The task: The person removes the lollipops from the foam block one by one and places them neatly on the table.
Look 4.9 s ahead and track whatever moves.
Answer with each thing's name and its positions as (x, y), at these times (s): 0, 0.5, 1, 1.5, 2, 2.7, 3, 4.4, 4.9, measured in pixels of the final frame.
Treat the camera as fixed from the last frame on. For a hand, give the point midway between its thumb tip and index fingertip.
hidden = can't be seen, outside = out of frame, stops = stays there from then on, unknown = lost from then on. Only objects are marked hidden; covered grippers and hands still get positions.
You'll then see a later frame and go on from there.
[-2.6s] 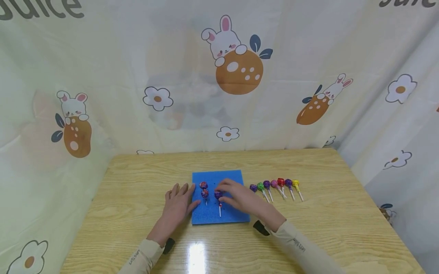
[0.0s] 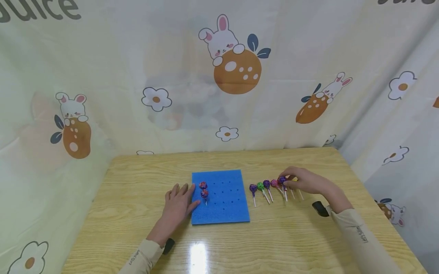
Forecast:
purple lollipop: (283, 186) (305, 185) (304, 188) (307, 187) (309, 189) hidden hidden (308, 187) (308, 187)
right hand: (287, 179) (306, 180) (306, 184) (304, 183) (304, 178) (284, 174) (270, 175) (213, 185) (212, 184)

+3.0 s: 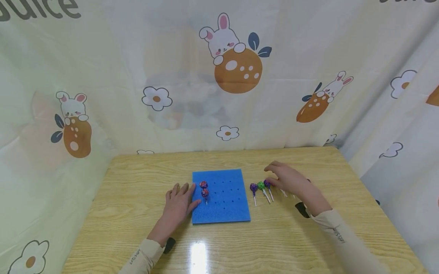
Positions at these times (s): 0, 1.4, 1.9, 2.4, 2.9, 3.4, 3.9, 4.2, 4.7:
purple lollipop: (204, 186) (204, 186) (204, 186) (205, 184) (216, 181) (234, 188) (256, 187) (270, 185) (294, 182)
right hand: (271, 174) (213, 185) (213, 183) (213, 181) (224, 176) (240, 180) (262, 178) (275, 177) (297, 174)

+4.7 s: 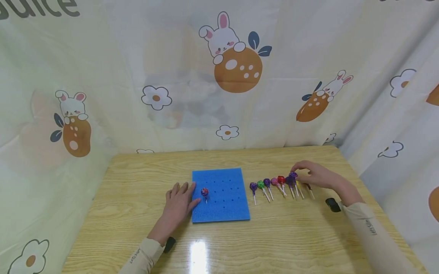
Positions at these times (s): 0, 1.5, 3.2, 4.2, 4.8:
purple lollipop: (294, 181) (315, 185) stops
right hand: (298, 174) (316, 176) (271, 177) (244, 192) (219, 194)

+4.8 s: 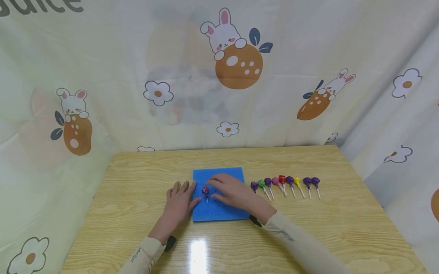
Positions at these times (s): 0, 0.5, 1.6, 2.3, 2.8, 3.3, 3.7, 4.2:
purple lollipop: (206, 193) (204, 189) (211, 191) (230, 190) (251, 188) (269, 187) (288, 184) hidden
right hand: (216, 188) (210, 186) (217, 184) (235, 184) (255, 182) (273, 180) (292, 176) unknown

